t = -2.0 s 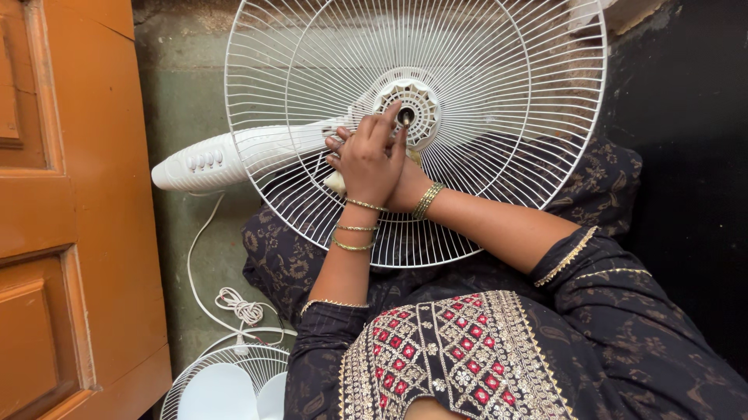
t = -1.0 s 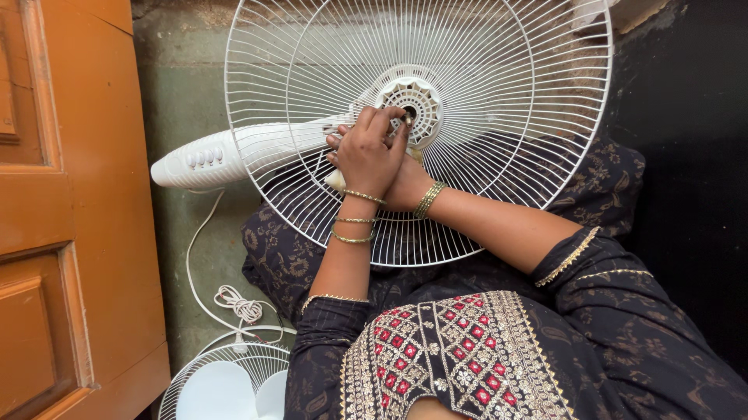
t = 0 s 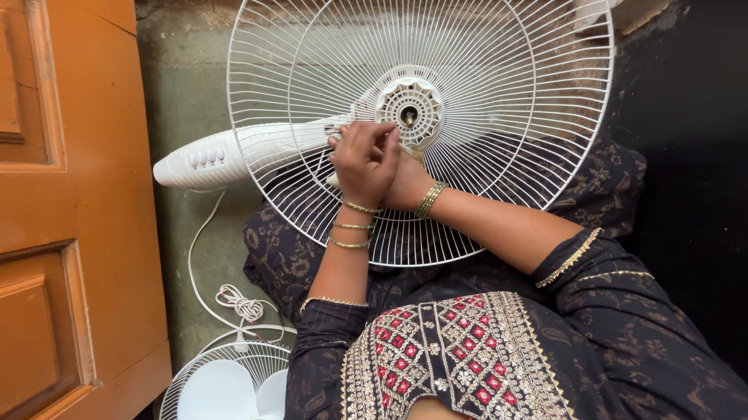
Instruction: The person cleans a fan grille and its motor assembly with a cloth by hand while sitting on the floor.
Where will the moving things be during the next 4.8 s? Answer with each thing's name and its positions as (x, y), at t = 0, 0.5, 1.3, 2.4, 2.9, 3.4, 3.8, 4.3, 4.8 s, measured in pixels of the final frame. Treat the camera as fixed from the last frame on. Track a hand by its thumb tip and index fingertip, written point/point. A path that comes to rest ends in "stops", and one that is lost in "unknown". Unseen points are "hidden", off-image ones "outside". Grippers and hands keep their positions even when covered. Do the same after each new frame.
small off-white cloth: (334, 180) (363, 155) (422, 106) (416, 119) (419, 116) (424, 115) (449, 95) (423, 118) (423, 136)
left hand: (395, 131)/(391, 128) (339, 135)/(341, 120) (401, 130)/(398, 112) (399, 131)/(395, 123) (398, 135)/(402, 125) (408, 136)/(407, 111) (399, 131)/(401, 117) (400, 131)/(402, 117) (402, 133)/(396, 107)
right hand: (359, 179)/(341, 152) (382, 154)/(371, 143) (415, 115)/(411, 99) (407, 127)/(401, 112) (411, 123)/(405, 107) (413, 124)/(410, 107) (426, 98)/(434, 93) (416, 119)/(420, 112) (415, 139)/(428, 128)

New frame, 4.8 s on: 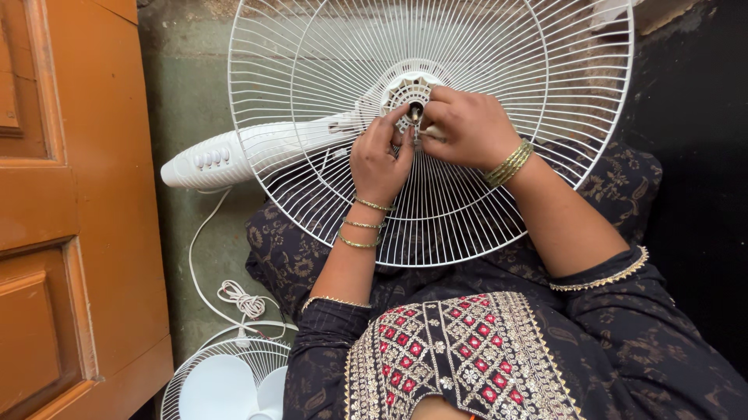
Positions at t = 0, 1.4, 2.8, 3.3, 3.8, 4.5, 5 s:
small off-white cloth: (431, 133) (438, 118) hidden hidden (455, 96) (446, 107) (419, 144)
left hand: (411, 129)/(405, 103) (410, 128)/(392, 100) (398, 126)/(383, 102) stops
right hand: (423, 136)/(437, 125) (422, 118)/(435, 113) (464, 71)/(468, 65) (504, 42)/(502, 42) (443, 107)/(448, 79) (431, 107)/(450, 95) (414, 144)/(418, 130)

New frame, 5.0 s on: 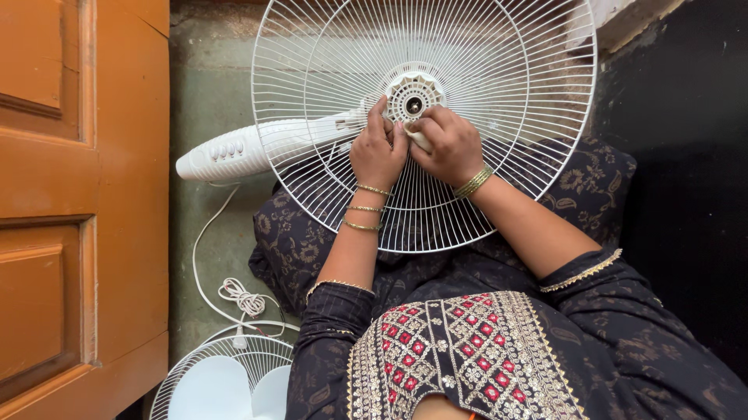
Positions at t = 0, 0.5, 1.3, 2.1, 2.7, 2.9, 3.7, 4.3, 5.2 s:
small off-white cloth: (418, 138) (433, 122) (442, 104) (431, 113) (430, 125) (425, 132) (430, 116) stops
left hand: (400, 125)/(382, 98) (400, 125)/(383, 98) (400, 125)/(388, 98) (406, 126)/(404, 105) (403, 126)/(405, 102) (404, 126)/(400, 99) (407, 128)/(408, 116) (406, 126)/(405, 112) (408, 128)/(408, 118)
right hand: (414, 137)/(417, 125) (424, 118)/(429, 107) (430, 105)/(437, 93) (431, 121)/(423, 102) (422, 128)/(415, 117) (422, 127)/(416, 122) (432, 123)/(417, 100) (432, 123)/(419, 106) (433, 126)/(417, 94)

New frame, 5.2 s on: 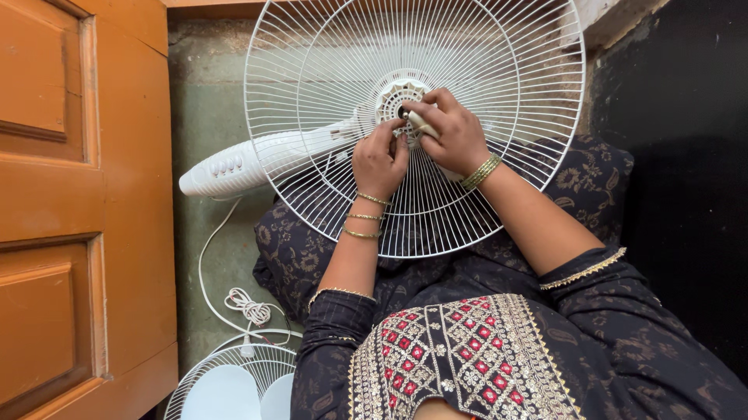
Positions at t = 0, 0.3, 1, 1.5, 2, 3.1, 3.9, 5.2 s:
small off-white cloth: (423, 126) (424, 124) (427, 136) (424, 139) (422, 132) (414, 139) (420, 149) (431, 156)
left hand: (403, 135)/(402, 125) (402, 136)/(401, 124) (404, 134)/(401, 108) (404, 137)/(402, 106) (404, 136)/(404, 124) (402, 135)/(400, 109) (403, 141)/(404, 121) (417, 157)/(406, 118)
right hand: (427, 132)/(410, 101) (426, 131)/(412, 107) (429, 137)/(410, 120) (423, 140)/(412, 123) (422, 137)/(408, 104) (414, 146)/(411, 121) (407, 148)/(407, 107) (423, 147)/(406, 104)

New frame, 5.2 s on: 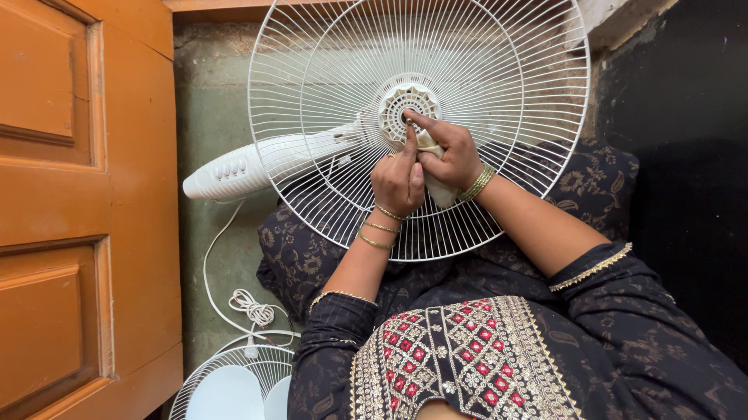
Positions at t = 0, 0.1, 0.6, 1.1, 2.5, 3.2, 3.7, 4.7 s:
small off-white cloth: (432, 161) (432, 161) (436, 166) (436, 162) (436, 133) (449, 168) (441, 157) (403, 65)
left hand: (418, 162)/(408, 123) (420, 162)/(408, 123) (431, 165)/(407, 125) (433, 168)/(407, 124) (401, 135)/(402, 120) (397, 137)/(370, 112) (401, 144)/(377, 117) (421, 135)/(366, 105)
right hand: (425, 152)/(408, 109) (426, 152)/(408, 110) (430, 152)/(408, 113) (429, 152)/(407, 105) (434, 118)/(446, 100) (405, 118)/(402, 118) (398, 121)/(423, 116) (395, 74)/(396, 43)

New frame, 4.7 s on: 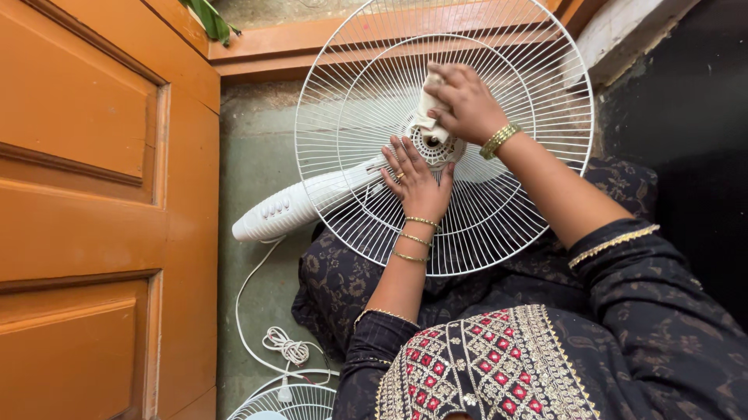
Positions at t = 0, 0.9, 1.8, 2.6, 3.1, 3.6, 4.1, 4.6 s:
white fan with rear wire grille and motor: (434, 136) (438, 139) (447, 144) (436, 155) (431, 146) (434, 146) (430, 140) (425, 140)
small off-white cloth: (435, 103) (454, 137) (485, 182) (496, 178) (499, 158) (494, 161) (451, 178) (405, 138)
left hand: (452, 163)/(402, 139) (460, 172)/(405, 140) (346, 168)/(331, 151) (311, 186)/(312, 154) (324, 188)/(330, 152) (338, 187)/(308, 150) (322, 182)/(324, 145) (326, 190)/(323, 144)
right hand: (428, 111)/(428, 85) (470, 133)/(472, 128) (502, 173)/(504, 171) (507, 174)/(513, 164) (508, 155)/(514, 144) (505, 157)/(504, 147) (444, 200)/(443, 181) (403, 160)/(391, 142)

